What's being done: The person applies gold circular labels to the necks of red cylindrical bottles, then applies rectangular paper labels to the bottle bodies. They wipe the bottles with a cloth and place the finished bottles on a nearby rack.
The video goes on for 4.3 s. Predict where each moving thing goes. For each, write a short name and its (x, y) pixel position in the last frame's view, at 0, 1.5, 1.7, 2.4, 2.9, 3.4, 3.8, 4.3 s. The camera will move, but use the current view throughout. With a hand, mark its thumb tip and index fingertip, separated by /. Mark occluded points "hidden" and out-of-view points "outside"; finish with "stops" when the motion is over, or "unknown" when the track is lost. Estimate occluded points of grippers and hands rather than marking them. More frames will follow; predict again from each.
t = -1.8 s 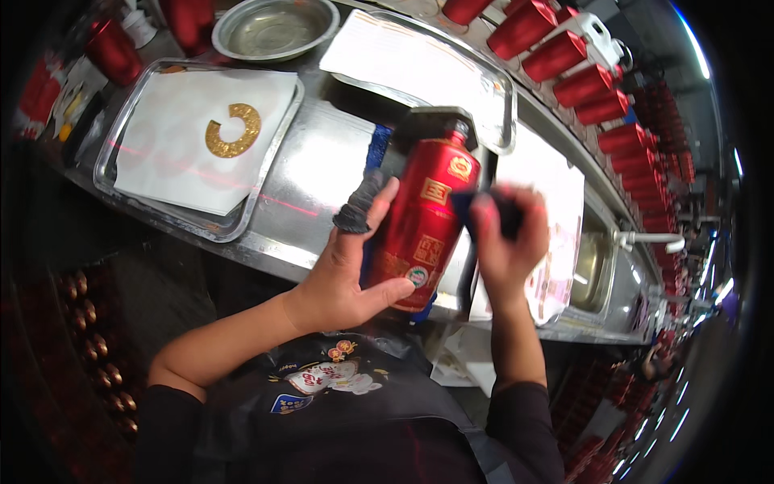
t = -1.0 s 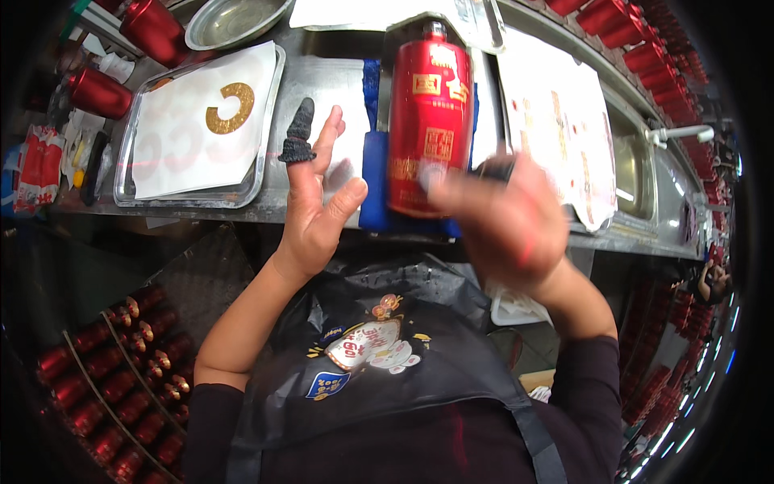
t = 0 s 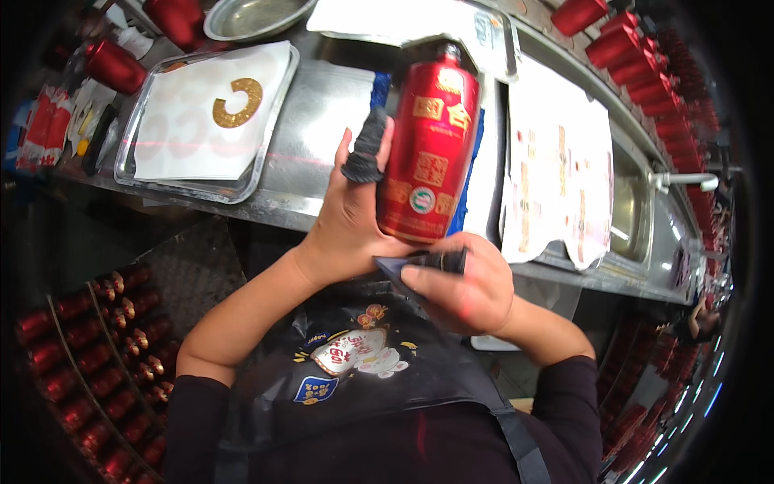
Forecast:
red bottle with gold lettering: (429, 145) (433, 150) (434, 140) (433, 144) (429, 147) (434, 155) (467, 137) (178, 317)
dark blue scraper with cloth: (421, 265) (503, 213) (437, 241) (420, 234) (511, 76) (525, 163) hidden hidden
left hand: (428, 244)/(395, 123) (422, 226)/(403, 133) (425, 225)/(414, 137) (406, 230)/(387, 139) (426, 246)/(406, 141) (402, 98)/(397, 98) (464, 38)/(448, 49) (143, 271)/(137, 278)
right hand: (414, 250)/(412, 246) (477, 201)/(494, 206) (415, 232)/(431, 218) (419, 257)/(407, 243) (495, 68)/(508, 81) (532, 153)/(536, 135) (442, 212)/(488, 149) (371, 227)/(304, 158)

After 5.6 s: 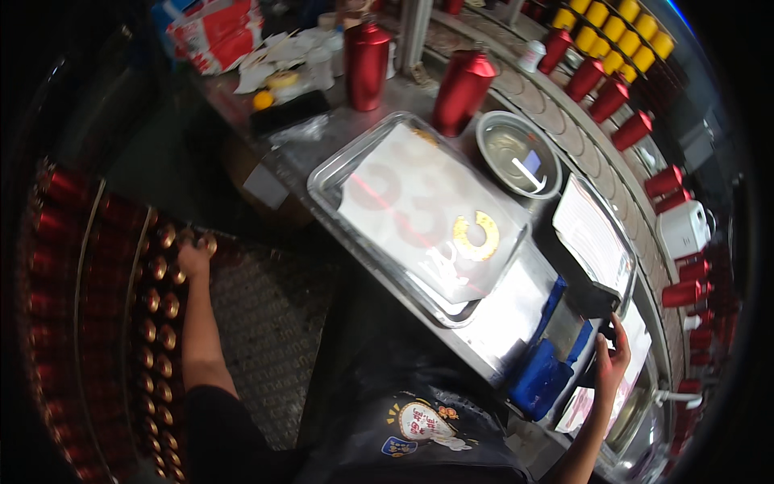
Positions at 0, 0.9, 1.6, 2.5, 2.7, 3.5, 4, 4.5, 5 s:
red bottle with gold lettering: (206, 247) (227, 269) stops
plain red bottle: (366, 67) (371, 71) (548, 276) (576, 330) stops
gold C-shaped label: (476, 238) (476, 238) hidden (437, 210) (402, 177) (395, 167) (482, 315) (581, 348) (578, 331)
dark blue scraper with cloth: hidden (578, 374) (572, 353) (575, 356) (575, 354) (536, 392) (481, 386) (587, 383) (584, 357)
left hand: (199, 236)/(188, 234) (387, 47)/(338, 33) (558, 214)/(538, 191) (424, 217)/(401, 166) (392, 181)/(358, 150) (398, 156)/(389, 139) (499, 319)/(492, 261) (566, 340)/(572, 301) (569, 338)/(569, 289)
right hand: (601, 339)/(614, 316) (585, 362)/(594, 345) (561, 355)/(578, 324) (562, 362)/(585, 327) (564, 360)/(585, 326) (524, 395)/(536, 362) (501, 341)/(486, 319) (598, 356)/(624, 319) (604, 328)/(610, 286)

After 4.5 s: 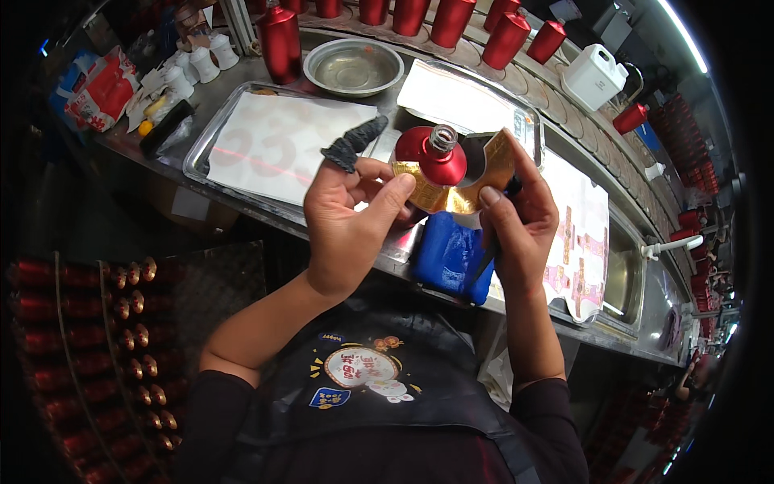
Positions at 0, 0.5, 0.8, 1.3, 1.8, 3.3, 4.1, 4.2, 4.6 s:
gold C-shaped label: (455, 194) (443, 183) (447, 185) (450, 186) (438, 190) (446, 178) (432, 163) (431, 163) (413, 169)
dark blue scraper with cloth: (493, 236) (482, 211) (476, 204) (474, 210) (470, 219) (469, 221) (460, 216) (459, 216) (458, 192)
left hand: (404, 183)/(383, 138) (412, 181)/(392, 135) (419, 175)/(410, 137) (424, 171)/(412, 137) (418, 169)/(412, 138) (436, 215)/(418, 172) (434, 214)/(415, 186) (442, 213)/(424, 185) (426, 207)/(382, 134)
right hand: (483, 193)/(497, 139) (480, 163)/(478, 125) (461, 172)/(485, 123) (466, 171)/(483, 124) (455, 179)/(478, 128) (450, 174)/(477, 120) (454, 158)/(474, 115) (458, 157)/(472, 116) (443, 155)/(458, 111)

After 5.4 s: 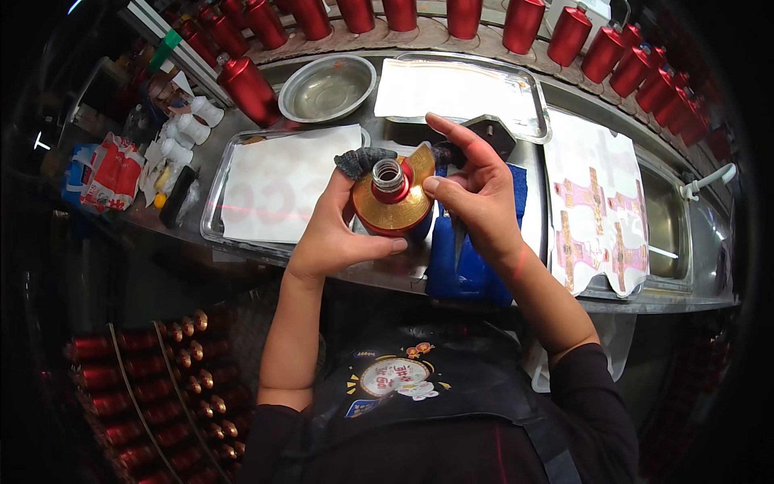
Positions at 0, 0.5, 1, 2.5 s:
dark blue scraper with cloth: (458, 227) (461, 219) (453, 218) (451, 198)
left hand: (408, 249)/(384, 161) (387, 221)/(390, 160) (402, 216)/(385, 164) (407, 219)/(387, 170)
right hand: (427, 186)/(431, 119) (439, 170)/(444, 121) (417, 211)/(415, 169) (423, 196)/(417, 182)

